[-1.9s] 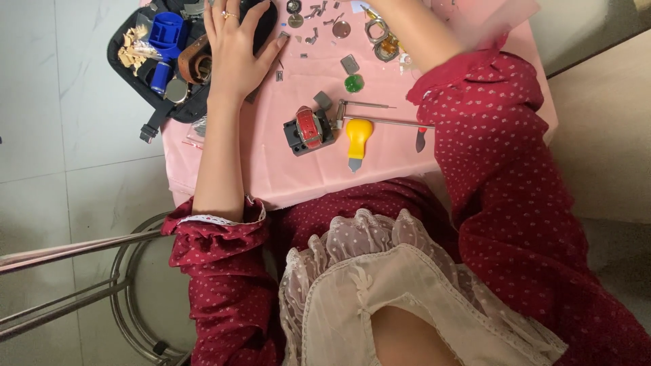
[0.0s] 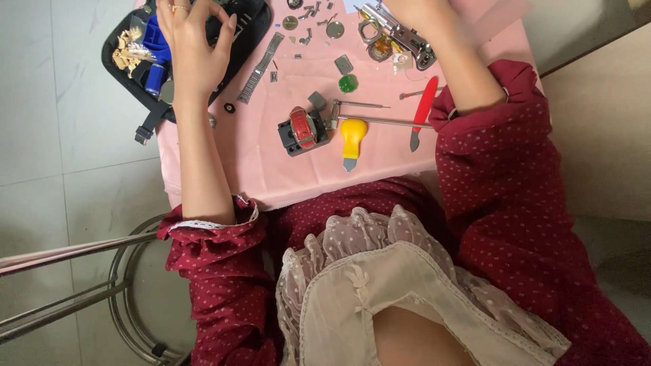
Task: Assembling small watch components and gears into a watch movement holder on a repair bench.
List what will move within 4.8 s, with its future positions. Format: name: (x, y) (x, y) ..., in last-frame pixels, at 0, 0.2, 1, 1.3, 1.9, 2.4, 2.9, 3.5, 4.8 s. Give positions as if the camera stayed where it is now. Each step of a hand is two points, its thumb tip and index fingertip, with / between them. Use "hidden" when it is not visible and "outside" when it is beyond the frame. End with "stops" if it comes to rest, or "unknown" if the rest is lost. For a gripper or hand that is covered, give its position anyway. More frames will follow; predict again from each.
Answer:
round green watch movement: (348, 83) (348, 83) (362, 86) (362, 87) (357, 80) stops
metal tweezers: hidden (363, 7) (368, 35) (366, 51) (357, 60) (364, 27) (381, 42) hidden hidden
left hand: (229, 15)/(222, 23) (235, 18)/(226, 23) (238, 19)/(231, 13) (240, 21)/(232, 13) (243, 21)/(236, 14) (243, 22)/(236, 14) (245, 24)/(237, 15) (245, 25)/(237, 16) (251, 26)/(245, 17)

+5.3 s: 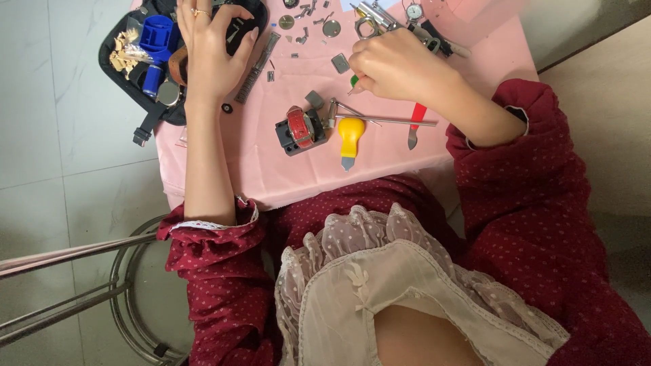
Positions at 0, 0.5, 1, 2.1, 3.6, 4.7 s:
left hand: (251, 28)/(246, 19) (252, 28)/(247, 21) (267, 30)/(269, 19) (332, 69)/(322, 50) (330, 58)/(322, 60) (325, 57)/(320, 57)
right hand: (360, 79)/(374, 78) (361, 78)/(376, 79) (358, 74)/(380, 73) (350, 47)/(357, 45) (333, 56)/(348, 57) (335, 55)/(348, 53)

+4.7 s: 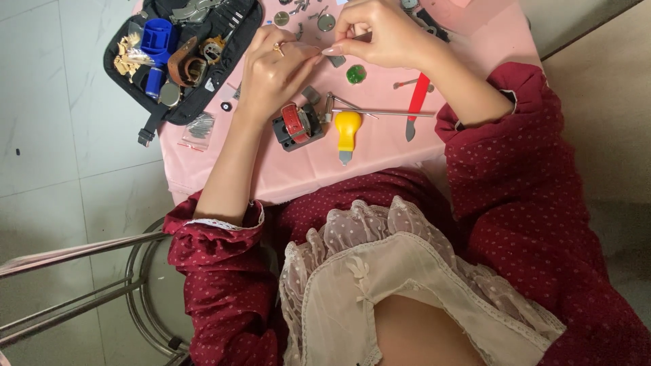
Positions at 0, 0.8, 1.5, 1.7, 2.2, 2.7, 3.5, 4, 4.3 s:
round green watch movement: (356, 74) (356, 74) (338, 78) stops
metal tweezers: (359, 39) (385, 33) (367, 43) stops
left hand: (318, 52)/(313, 52) (350, 85)/(351, 61) (334, 87)/(324, 71) stops
right hand: (330, 50)/(343, 47) (370, 52)/(382, 44) (348, 62)/(360, 53) stops

